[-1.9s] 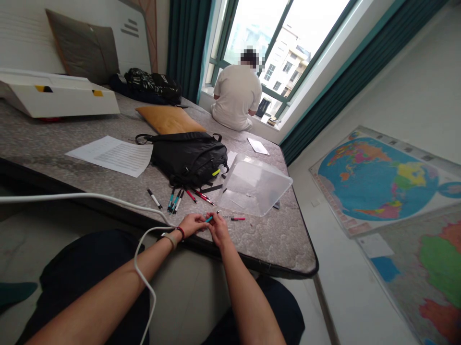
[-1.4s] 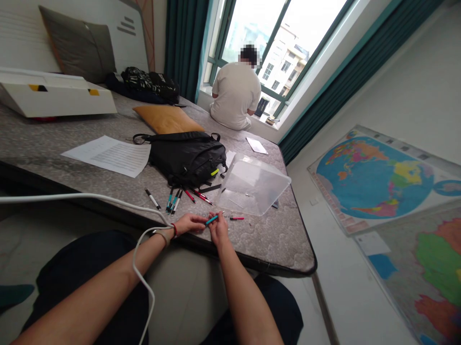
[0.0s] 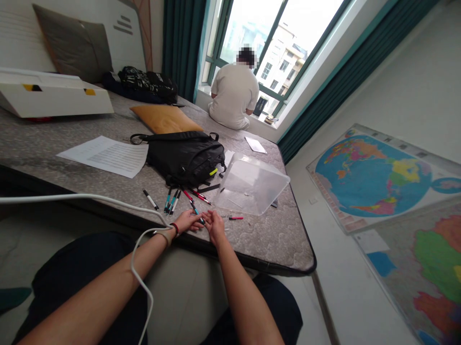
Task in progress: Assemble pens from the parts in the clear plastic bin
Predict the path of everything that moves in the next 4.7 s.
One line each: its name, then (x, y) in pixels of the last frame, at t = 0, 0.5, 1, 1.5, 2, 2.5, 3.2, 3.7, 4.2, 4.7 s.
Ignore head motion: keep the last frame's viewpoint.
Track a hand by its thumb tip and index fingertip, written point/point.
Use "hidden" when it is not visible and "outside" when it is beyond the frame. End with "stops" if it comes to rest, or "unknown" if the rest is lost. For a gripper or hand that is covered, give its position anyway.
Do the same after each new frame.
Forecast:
teal pen with black grip: (197, 213) (196, 212) (196, 212) (196, 213) (196, 213) (196, 213) (196, 213) (197, 212) (223, 225) (229, 224)
small silver pen end piece: (246, 195) (246, 195) (246, 195) (246, 195) (246, 195) (246, 195) (246, 193) (235, 218) (245, 229) (248, 230)
left hand: (206, 215)/(201, 215) (205, 213)/(199, 214) (206, 215)/(200, 215) (206, 217)/(200, 215) (206, 217)/(200, 216) (205, 217)/(200, 215) (206, 216)/(200, 215) (207, 214)/(199, 214) (234, 229)/(223, 225) (238, 228)/(227, 224)
right hand: (215, 209)/(209, 211) (247, 223)/(249, 221) (249, 225)/(248, 225) (250, 225)/(249, 225) (251, 226)/(250, 222) (250, 200)/(250, 196) (249, 197)/(246, 195) (234, 220)/(232, 220) (244, 230)/(238, 227) (246, 231)/(239, 227)

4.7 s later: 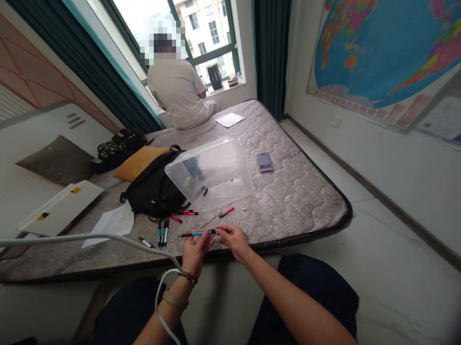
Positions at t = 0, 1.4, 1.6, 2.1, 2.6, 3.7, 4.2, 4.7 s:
teal pen with black grip: (199, 234) (200, 232) (199, 236) (199, 234) (197, 235) (195, 238) (198, 242) (177, 241)
left hand: (209, 232)/(201, 232) (212, 232)/(205, 231) (212, 232)/(204, 233) (212, 233)/(205, 234) (210, 235)/(204, 235) (206, 237)/(200, 236) (205, 243)/(204, 240) (186, 243)/(184, 248)
right hand: (218, 231)/(216, 228) (220, 231)/(217, 229) (219, 231)/(219, 231) (221, 226)/(224, 244) (216, 231)/(218, 241) (215, 233)/(213, 245) (212, 242)/(213, 261) (214, 236)/(214, 246)

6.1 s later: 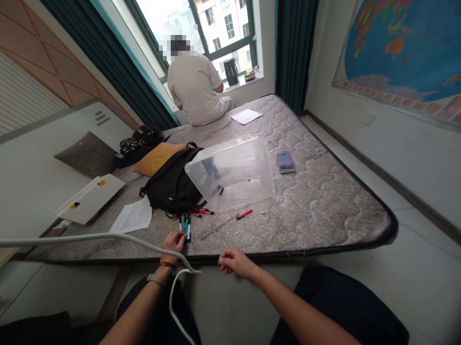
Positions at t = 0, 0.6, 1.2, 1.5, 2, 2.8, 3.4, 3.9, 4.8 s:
left hand: (186, 234)/(185, 236) (198, 243)/(190, 224) (202, 238)/(193, 221) (232, 236)/(230, 226) (236, 231)/(236, 232) (245, 219)/(242, 209) (242, 218)/(239, 216) (246, 220)/(244, 219) (247, 222)/(245, 221)
right hand: (221, 262)/(220, 264) (220, 263)/(220, 265) (221, 256)/(222, 258) (240, 226)/(241, 230) (251, 212)/(250, 215) (257, 205)/(257, 207) (255, 208)/(254, 208) (252, 211)/(249, 210) (261, 208)/(260, 205)

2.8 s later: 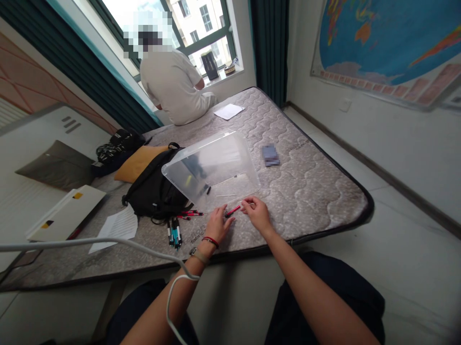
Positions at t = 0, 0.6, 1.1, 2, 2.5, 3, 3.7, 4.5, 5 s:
left hand: (233, 217)/(229, 207) (230, 216)/(227, 215) (234, 218)/(232, 217) (235, 220)/(232, 218) (236, 222)/(233, 221) (235, 221)/(233, 220) (227, 209)/(226, 211) (228, 208)/(228, 212) (221, 206)/(219, 206)
right hand: (242, 202)/(243, 203) (240, 205)/(240, 205) (238, 208)/(235, 207) (246, 204)/(246, 201) (245, 217)/(245, 220) (239, 212)/(234, 212) (233, 211)/(232, 217) (236, 208)/(234, 210) (228, 216)/(226, 213)

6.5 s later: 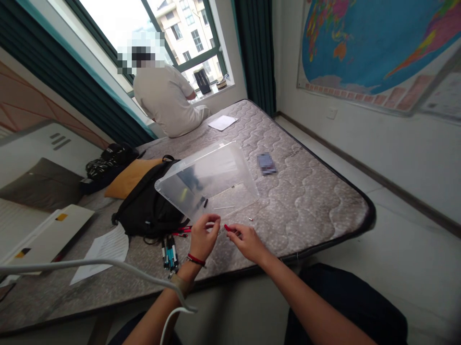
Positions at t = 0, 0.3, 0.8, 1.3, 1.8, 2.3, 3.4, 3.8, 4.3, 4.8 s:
red pen barrel: (231, 229) (232, 228) (234, 225) (234, 225) (237, 222) (239, 217) (239, 220) (238, 217) (239, 217) (243, 218)
short black pen grip: (205, 203) (205, 203) (211, 199) (211, 207) (216, 229) hidden (218, 232) stops
thin white ink refill: (223, 208) (223, 208) (223, 208) (223, 208) (223, 208) (229, 206) (227, 210) (230, 213) (231, 212) (235, 213)
left hand: (219, 220)/(220, 219) (218, 210)/(219, 206) (211, 205)/(214, 201) (210, 210)/(215, 207) (217, 231)/(218, 228) (230, 212)/(233, 211) (224, 204)/(220, 204) (235, 214)/(233, 214) (234, 211)/(232, 212) (238, 214)/(237, 208)
right hand: (229, 233)/(225, 230) (229, 231)/(226, 230) (231, 229)/(227, 228) (230, 228)/(228, 227) (233, 225)/(231, 225) (237, 219)/(233, 219) (236, 221)/(232, 217) (236, 220)/(233, 215) (238, 219)/(233, 214) (239, 218)/(235, 213)

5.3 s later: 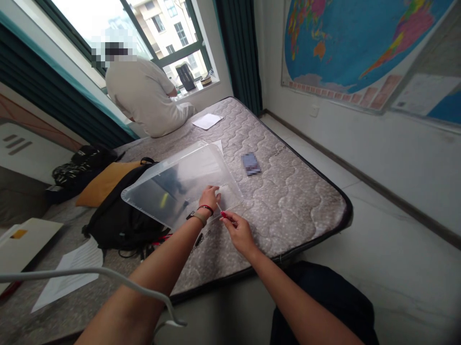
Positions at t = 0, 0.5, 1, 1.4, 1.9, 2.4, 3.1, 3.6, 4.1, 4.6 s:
red pen barrel: (227, 218) (227, 216) (226, 217) (224, 221) (216, 230) (216, 230) (215, 232) (216, 231) (215, 231) (213, 235)
thin white ink refill: (219, 208) (221, 208) (219, 207) (214, 213) (204, 224) (204, 224) (203, 227) (203, 227) (203, 228) (201, 232)
left hand: (221, 195)/(222, 190) (224, 191)/(227, 190) (223, 192)/(227, 190) (207, 206)/(199, 201) (194, 218)/(183, 214) (193, 218)/(182, 213) (193, 221)/(183, 216) (192, 221)/(184, 217) (194, 221)/(186, 218) (198, 230)/(190, 222)
right hand: (224, 218)/(221, 213) (225, 218)/(222, 213) (222, 218)/(219, 213) (220, 224)/(218, 217) (215, 234)/(208, 227) (214, 233)/(208, 226) (214, 235)/(206, 228) (214, 235)/(207, 229) (213, 235)/(207, 228) (211, 237)/(205, 232)

